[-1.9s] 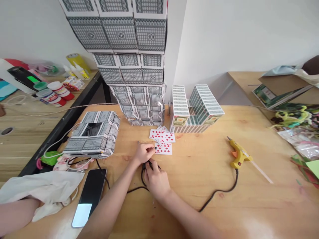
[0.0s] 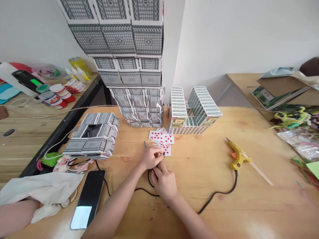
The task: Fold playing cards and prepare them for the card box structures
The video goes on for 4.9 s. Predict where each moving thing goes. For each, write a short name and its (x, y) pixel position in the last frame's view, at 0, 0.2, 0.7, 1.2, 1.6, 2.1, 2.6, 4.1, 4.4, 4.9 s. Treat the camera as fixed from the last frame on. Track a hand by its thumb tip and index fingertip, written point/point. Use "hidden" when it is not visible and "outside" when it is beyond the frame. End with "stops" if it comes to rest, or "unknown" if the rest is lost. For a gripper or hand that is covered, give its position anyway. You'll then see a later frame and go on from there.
black-handled scissors: (154, 165) (148, 168) (149, 171) (152, 178) (146, 182) (153, 182) (148, 187) (151, 190) stops
left hand: (161, 155)/(161, 159) (156, 157)/(155, 160) (157, 159)/(156, 163) (160, 165)/(158, 170) (152, 166)/(151, 170) (159, 166)/(158, 172) (153, 177)/(151, 183) (158, 179)/(159, 183) (158, 181)/(159, 184) (156, 182)/(157, 186)
right hand: (154, 171)/(152, 170) (150, 174)/(147, 174) (152, 177)/(149, 177) (157, 184)/(153, 184) (149, 187)/(147, 187) (160, 189)/(156, 180) (157, 200)/(154, 199) (154, 204)/(150, 200) (155, 205)/(149, 198) (154, 207)/(148, 200)

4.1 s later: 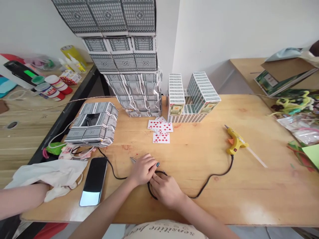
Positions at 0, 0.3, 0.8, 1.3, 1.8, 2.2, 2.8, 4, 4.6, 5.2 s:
black-handled scissors: (151, 173) (150, 173) (149, 174) (151, 175) (153, 171) (144, 176) (152, 174) (154, 184) (158, 185) (159, 185)
left hand: (156, 164)/(157, 168) (156, 165)/(158, 168) (155, 166)/(155, 170) (157, 167)/(159, 168) (162, 162)/(163, 163) (150, 168)/(153, 169) (158, 167)/(161, 168) (132, 182)/(135, 186) (167, 178)/(164, 183) (166, 181)/(172, 176)
right hand: (153, 185)/(150, 182) (154, 186)/(149, 181) (153, 188)/(148, 182) (154, 186)/(149, 181) (155, 183)/(151, 173) (148, 189)/(142, 182) (155, 189)/(148, 181) (167, 195)/(156, 188) (165, 196)/(159, 198) (165, 197)/(163, 200)

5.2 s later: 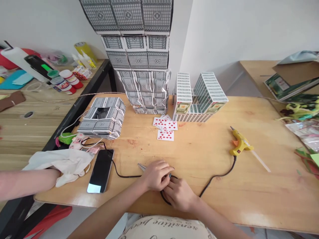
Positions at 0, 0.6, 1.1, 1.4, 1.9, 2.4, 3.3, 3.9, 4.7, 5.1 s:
black-handled scissors: (161, 179) (162, 179) (163, 177) (165, 173) (162, 178) (161, 176) (160, 176) (161, 173) (162, 170) (160, 178)
left hand: (169, 176)/(175, 172) (168, 177)/(173, 175) (171, 172)/(170, 175) (176, 170)/(174, 171) (169, 181)/(176, 168) (168, 178)/(174, 167) (168, 178)/(174, 165) (170, 179)/(175, 161) (166, 170)/(173, 162) (168, 179)/(173, 165)
right hand: (166, 191)/(165, 194) (167, 193)/(166, 197) (167, 190)/(165, 192) (169, 188)/(166, 189) (170, 190)/(166, 189) (162, 197)/(162, 184) (167, 191)/(160, 181) (163, 185)/(160, 184) (164, 181)/(159, 177) (164, 191)/(159, 188)

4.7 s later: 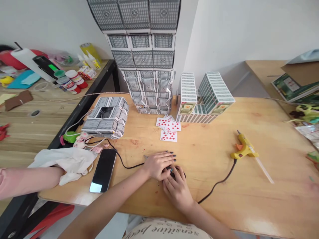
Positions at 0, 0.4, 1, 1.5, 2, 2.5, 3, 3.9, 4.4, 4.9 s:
black-handled scissors: (165, 171) (164, 180) (164, 172) (165, 175) (148, 182) (148, 174) (165, 174) (173, 170) (177, 170) (177, 180)
left hand: (169, 172)/(176, 164) (171, 181)/(177, 167) (170, 175)/(177, 161) (171, 177)/(177, 164) (163, 184)/(170, 170) (158, 176)/(166, 167) (183, 180)/(188, 171) (189, 174)/(192, 161) (190, 177)/(193, 160) (192, 189)/(194, 170)
right hand: (167, 183)/(162, 179) (167, 193)/(162, 190) (164, 185)/(159, 181) (166, 188)/(161, 186) (149, 193)/(146, 188) (145, 186)/(140, 178) (166, 187)/(162, 182) (176, 181)/(173, 179) (181, 181)/(177, 179) (185, 193)/(184, 196)

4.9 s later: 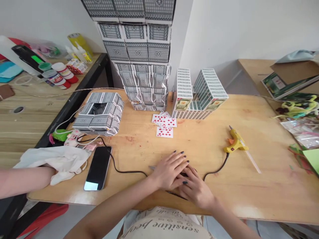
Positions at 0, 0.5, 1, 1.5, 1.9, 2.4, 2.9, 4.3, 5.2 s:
black-handled scissors: (173, 174) (178, 183) (182, 171) (178, 180) (180, 185) (180, 185) (179, 182) (180, 177) (182, 175)
left hand: (187, 181)/(189, 164) (194, 192)/(195, 172) (184, 174)/(189, 162) (143, 187)/(148, 185) (177, 208)/(187, 207) (188, 211)/(199, 201) (190, 201)/(197, 182) (188, 194)/(195, 177) (188, 224)/(200, 210)
right hand: (180, 186)/(180, 189) (185, 196)/(183, 199) (189, 183)/(184, 179) (188, 193)/(180, 185) (189, 199)/(184, 196) (189, 200)/(185, 198) (187, 196)/(186, 196) (185, 192)/(182, 190) (186, 197)/(180, 187)

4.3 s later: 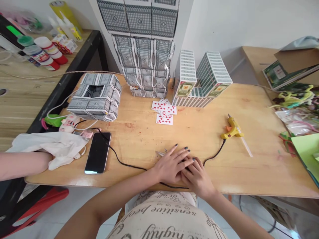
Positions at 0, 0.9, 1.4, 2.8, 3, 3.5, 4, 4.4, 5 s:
left hand: (186, 175)/(194, 161) (185, 200)/(196, 188) (183, 199)/(193, 190) (183, 198)/(191, 185) (183, 199)/(192, 184) (183, 200)/(193, 184) (183, 199)/(192, 183) (183, 200)/(191, 185) (183, 200)/(192, 187)
right hand: (183, 174)/(180, 172) (184, 178)/(179, 169) (185, 178)/(179, 171) (183, 177)/(179, 168) (184, 176)/(179, 169) (185, 176)/(179, 168) (185, 176)/(178, 166) (185, 173)/(179, 163) (188, 177)/(182, 167)

